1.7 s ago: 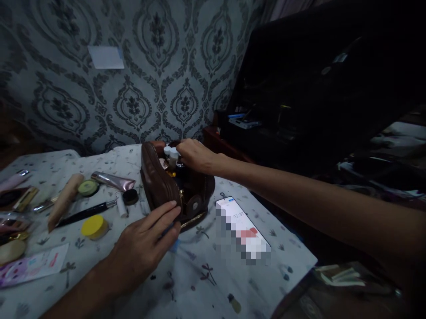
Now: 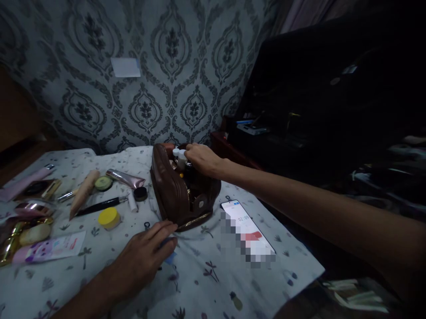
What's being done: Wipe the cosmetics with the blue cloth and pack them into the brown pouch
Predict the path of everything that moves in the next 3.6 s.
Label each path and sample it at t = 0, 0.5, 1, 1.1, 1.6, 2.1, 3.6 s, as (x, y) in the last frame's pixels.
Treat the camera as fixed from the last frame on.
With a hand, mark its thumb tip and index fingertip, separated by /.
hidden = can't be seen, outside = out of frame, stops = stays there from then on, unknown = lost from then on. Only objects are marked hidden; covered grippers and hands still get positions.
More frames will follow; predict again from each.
blue cloth: (170, 258) (170, 258) (168, 256) (168, 256) (168, 256) (165, 249) (71, 207)
left hand: (162, 244)/(175, 242) (155, 245)/(174, 243) (153, 245)/(173, 242) (152, 245)/(172, 243) (150, 248)/(172, 243) (152, 243)/(168, 242) (82, 196)/(78, 207)
right hand: (189, 158)/(188, 160) (190, 155)/(189, 158) (190, 154)/(187, 155) (191, 154)/(189, 155) (192, 154)/(190, 157) (180, 162)/(180, 166) (107, 240)/(115, 240)

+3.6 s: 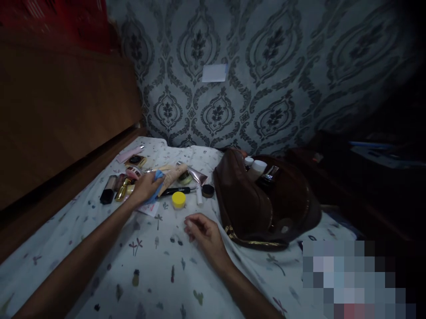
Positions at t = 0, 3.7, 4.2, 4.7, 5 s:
blue cloth: (157, 182) hidden hidden (148, 181) (169, 228)
square gold and black compact: (135, 160) hidden hidden (161, 164) (188, 223)
long beige tube: (172, 176) (191, 186) stops
right hand: (186, 220)/(186, 222) (186, 227)/(182, 226) (187, 232)/(185, 229) (191, 223)/(189, 213) (196, 218)/(193, 208)

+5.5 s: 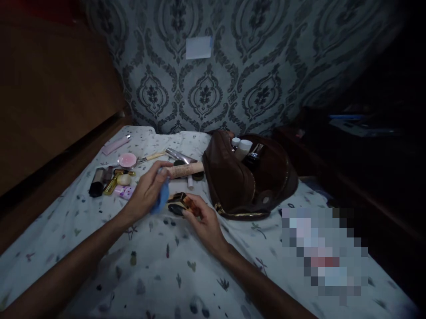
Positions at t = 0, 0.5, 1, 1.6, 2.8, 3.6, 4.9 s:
blue cloth: (161, 198) (164, 204) (162, 207) (157, 201) (160, 201) (167, 207) (185, 213)
square gold and black compact: (178, 205) (176, 206) (179, 208) (178, 208) (181, 210) (184, 210) (187, 203)
left hand: (168, 171)/(176, 170) (166, 189)/(177, 193) (166, 197)/(170, 192) (161, 192)/(162, 191) (161, 191)/(164, 192) (168, 194)/(174, 192) (181, 212)/(187, 210)
right hand: (183, 208)/(182, 197) (181, 215)/(180, 202) (184, 212)/(190, 215) (183, 215)/(182, 209) (185, 216)/(183, 208) (186, 212)/(185, 209) (191, 203)/(189, 206)

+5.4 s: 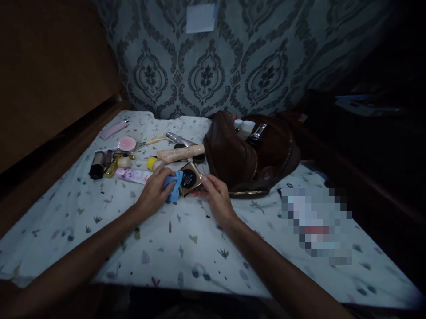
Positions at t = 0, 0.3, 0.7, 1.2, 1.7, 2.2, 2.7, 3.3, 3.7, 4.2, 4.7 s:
blue cloth: (174, 186) (184, 189) (171, 181) (165, 188) (171, 179) (187, 192) (175, 190) (178, 210) (226, 177) (247, 186) (254, 183)
square gold and black compact: (190, 178) (192, 170) (192, 175) (188, 181) (190, 178) (189, 174) (190, 191) (200, 180) (293, 116) (273, 133) hidden
left hand: (175, 180)/(175, 179) (184, 188)/(188, 185) (172, 175)/(172, 172) (173, 169)/(172, 171) (170, 172)/(171, 168) (184, 193)/(192, 189) (171, 182)/(175, 177) (187, 188)/(189, 186) (230, 164)/(233, 161) (235, 177)/(248, 179) (238, 175)/(247, 179)
right hand: (201, 174)/(197, 180) (205, 173)/(203, 173) (192, 185)/(196, 167) (193, 184)/(194, 171) (192, 181)/(197, 170) (197, 178)/(198, 174) (193, 189)/(189, 186) (193, 193)/(203, 173) (313, 116)/(300, 113) (281, 144)/(275, 136) (264, 151)/(255, 142)

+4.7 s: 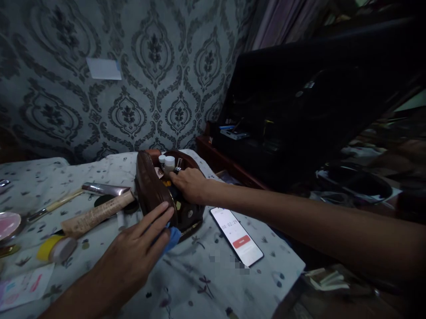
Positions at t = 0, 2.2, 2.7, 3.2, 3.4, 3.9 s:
blue cloth: (172, 237) (157, 230) (163, 245) (24, 296) (26, 300) (37, 311)
pink and white tube: (24, 287) (24, 287) (24, 287) (43, 275) (50, 270) (43, 306)
left hand: (153, 238)/(167, 233) (160, 246)/(165, 236) (148, 249)/(157, 238) (0, 285)/(14, 273) (6, 296)/(22, 276) (27, 297)/(46, 286)
right hand: (182, 189)/(175, 180) (182, 202)/(181, 206) unknown

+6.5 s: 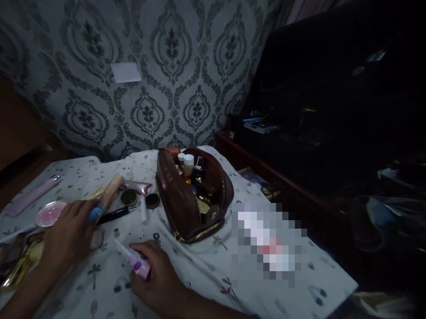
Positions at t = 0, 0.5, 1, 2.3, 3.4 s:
blue cloth: (95, 214) (95, 237) (77, 294) (81, 211) (85, 219)
pink and white tube: (133, 259) (145, 244) (135, 241) (131, 244) (126, 246)
small jar with yellow lid: (80, 244) (75, 249) (70, 255) (60, 259) (60, 259)
long beige tube: (110, 192) (106, 197) (106, 197) (106, 197) (101, 206)
left hand: (94, 215)/(100, 206) (89, 239)/(99, 225) (76, 299)/(94, 273) (76, 216)/(84, 205) (91, 223)/(86, 222)
right hand: (134, 281)/(127, 250) (139, 264)/(138, 229) (136, 256)/(142, 227) (136, 266)/(131, 235) (131, 261)/(135, 231)

